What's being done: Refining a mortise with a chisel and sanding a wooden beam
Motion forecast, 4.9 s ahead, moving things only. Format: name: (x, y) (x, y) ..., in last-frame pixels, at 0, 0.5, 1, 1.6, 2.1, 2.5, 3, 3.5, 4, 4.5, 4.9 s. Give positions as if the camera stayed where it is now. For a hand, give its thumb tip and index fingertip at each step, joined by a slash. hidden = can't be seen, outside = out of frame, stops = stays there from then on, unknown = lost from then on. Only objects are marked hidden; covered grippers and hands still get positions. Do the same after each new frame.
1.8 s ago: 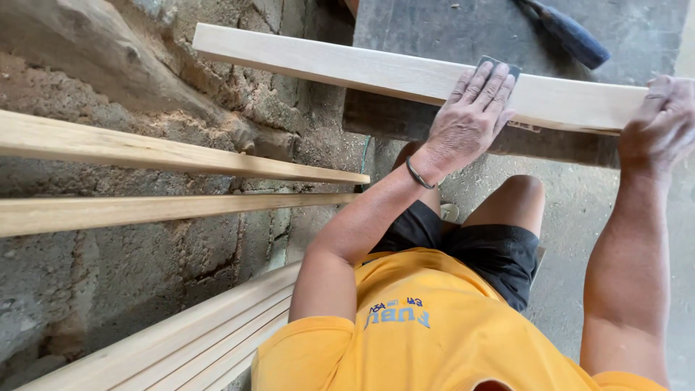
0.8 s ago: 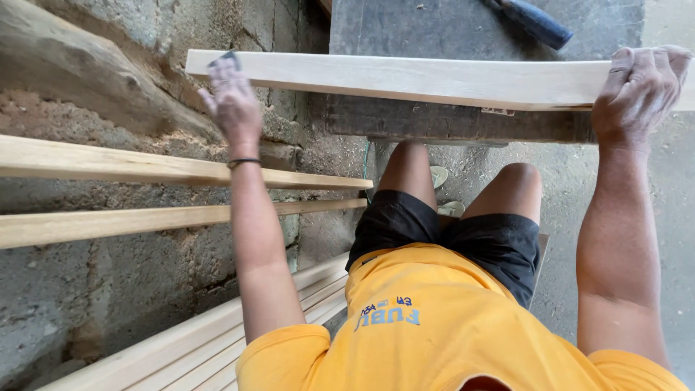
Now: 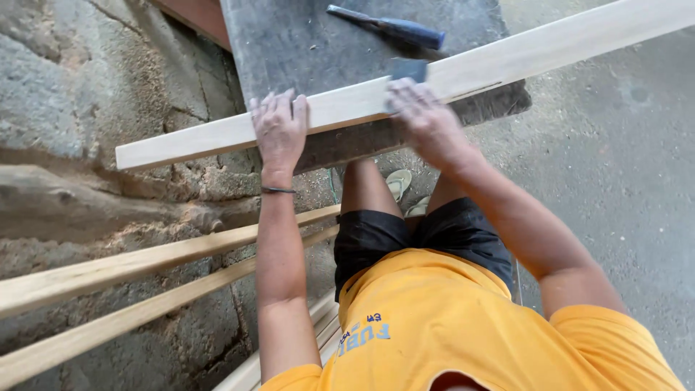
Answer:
long pale wooden beam with mortises: (407, 89) (409, 90) (426, 86) (428, 82) (428, 79) (416, 88) (426, 86) (422, 76) (419, 79) (417, 78) (409, 81)
folded blue-grey sandpaper: (407, 74) (446, 66) (597, 19) outside outside outside (687, 11) (542, 53) (676, 44) (636, 43) outside
left hand: (304, 99)/(297, 91) (312, 88)/(305, 99) (312, 88)/(305, 97) (328, 101)/(308, 94) (422, 110)/(395, 63) (401, 110)/(381, 74) (408, 110)/(381, 78) (414, 97)/(372, 86) (411, 99)/(371, 84) (413, 100)/(370, 89) (407, 101)/(366, 86)
right hand: (406, 112)/(391, 93) (436, 101)/(422, 92) unknown

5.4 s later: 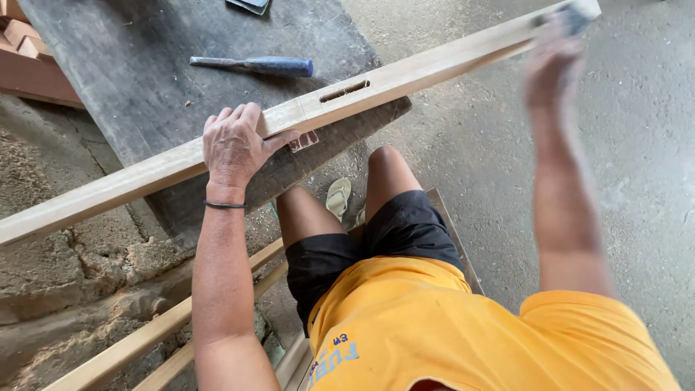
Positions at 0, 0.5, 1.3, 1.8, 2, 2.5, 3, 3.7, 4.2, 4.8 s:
long pale wooden beam with mortises: (295, 114) (288, 123) (310, 109) (300, 110) (302, 108) (295, 107) (302, 108) (261, 138) (290, 111) (289, 112)
folded blue-grey sandpaper: (570, 21) (366, 77) (447, 15) (333, 76) (346, 71) (437, 20) (380, 75) (292, 158) (133, 212) (64, 251)
left hand: (300, 135)/(254, 133) (272, 144)/(233, 128) (235, 149)/(201, 166) (269, 155)/(225, 139) (266, 155)/(223, 139) (265, 150)/(222, 134) (72, 254)/(33, 260) (302, 135)/(292, 114) (112, 215)/(98, 213) (81, 252)/(51, 251)
right hand: (544, 29)/(530, 26) (377, 105)/(353, 90) (433, 26)/(432, 30) (342, 105)/(321, 93) (352, 100)/(328, 96) (422, 37)/(414, 48) (458, 37)/(446, 27) (281, 165)/(287, 148) (320, 121)/(325, 97) (323, 125)/(323, 103)

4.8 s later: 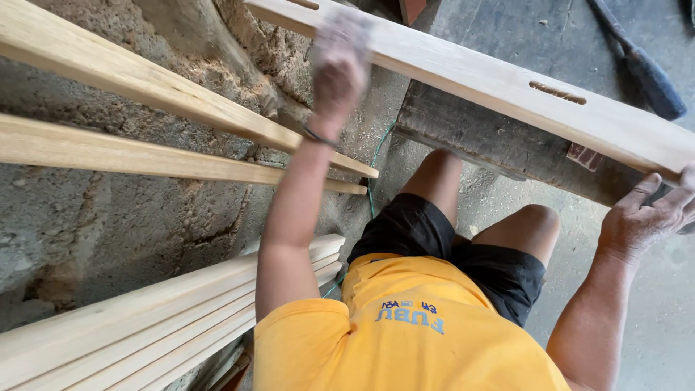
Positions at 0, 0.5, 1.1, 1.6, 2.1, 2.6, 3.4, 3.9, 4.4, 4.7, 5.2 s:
long pale wooden beam with mortises: (641, 136) (645, 134) (674, 138) (679, 127) (669, 128) (652, 132) (653, 132) (656, 133) (662, 134) (671, 132) (670, 133)
folded blue-grey sandpaper: (353, 27) outside (242, 37) (242, 33) (245, 25) (245, 17) (242, 19) (239, 29) (248, 16) (240, 35) (257, 24)
left hand: (359, 42)/(348, 16) outside/(259, 4) (253, 31)/(271, 45) (253, 33)/(263, 50) (252, 30)/(266, 51) (252, 26)/(270, 53) (254, 31)/(265, 44) (248, 32)/(267, 47) (256, 18)/(269, 40) (251, 31)/(263, 57) (269, 29)/(265, 43)
right hand: (656, 178)/(691, 166) (607, 141)/(635, 128) (411, 111)/(434, 51) (411, 107)/(436, 49) (412, 107)/(434, 48) (400, 101)/(430, 53) (411, 111)/(431, 53) (410, 108)/(431, 52) (413, 107)/(434, 50) stops

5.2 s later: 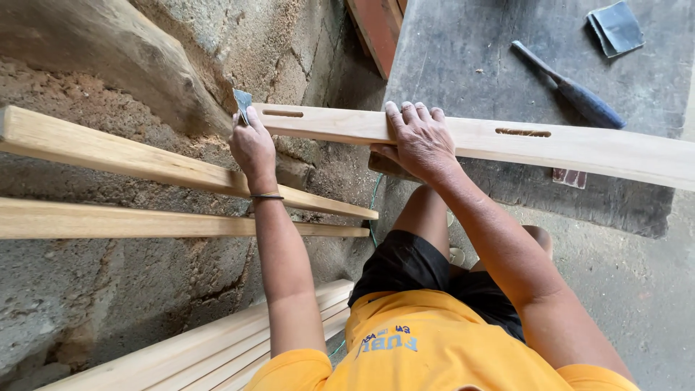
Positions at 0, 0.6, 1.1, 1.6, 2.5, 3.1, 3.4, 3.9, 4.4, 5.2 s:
long pale wooden beam with mortises: (592, 150) (588, 155) (580, 158) (574, 161) (561, 168) (570, 164) (567, 162) (572, 167) stops
folded blue-grey sandpaper: (242, 104) (239, 96) (234, 98) (234, 113) (246, 115) (250, 144) (235, 118) (248, 141) (268, 134) (254, 128)
left hand: (252, 107)/(250, 117) (249, 101)/(252, 111) (238, 101)/(256, 118) (232, 115)/(240, 112) (243, 115)/(252, 108) (245, 140)/(257, 135) (234, 124)/(244, 116) (254, 134)/(277, 133) (275, 132)/(262, 129) (262, 129)/(234, 126)
right hand: (379, 151)/(388, 105) (376, 151)/(388, 107) (367, 149)/(387, 111) (364, 149)/(384, 110) (361, 145)/(381, 109) (367, 154)/(380, 114) stops

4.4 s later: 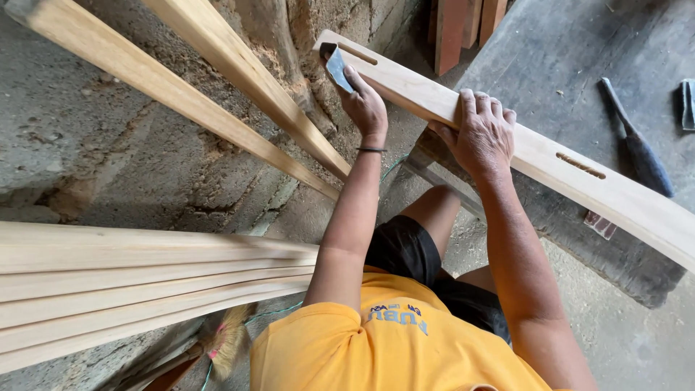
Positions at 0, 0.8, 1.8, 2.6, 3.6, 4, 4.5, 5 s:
long pale wooden beam with mortises: (632, 206) (635, 208) (631, 205) (634, 206) (637, 202) (638, 203) (644, 204) (647, 203)
folded blue-grey sandpaper: (336, 67) (326, 55) (308, 17) (296, 53) (292, 49) (295, 42) (325, 29) (337, 46)
left hand: (346, 67)/(329, 60) (334, 59)/(307, 44) (312, 25)/(325, 45) (301, 52)/(310, 55) (306, 54)/(324, 69) (311, 42)/(327, 66) (334, 36)/(336, 40) (344, 58)/(349, 36)

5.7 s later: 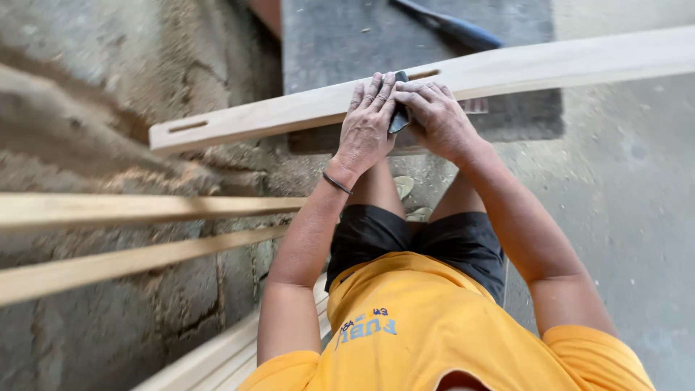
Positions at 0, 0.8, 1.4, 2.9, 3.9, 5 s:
long pale wooden beam with mortises: (489, 72) (512, 67) (515, 61) (479, 126) (532, 162) (259, 373)
folded blue-grey sandpaper: (400, 109) (556, 59) outside outside outside hidden
left hand: (395, 121)/(397, 85) (447, 110)/(424, 72) (457, 99)/(424, 65) (234, 139)/(236, 138) (215, 144)/(201, 111) (98, 348)/(38, 353)
right hand: (407, 120)/(396, 97) (551, 90)/(547, 68) outside (550, 130)/(559, 101) (560, 165)/(583, 135) (328, 327)/(309, 293)

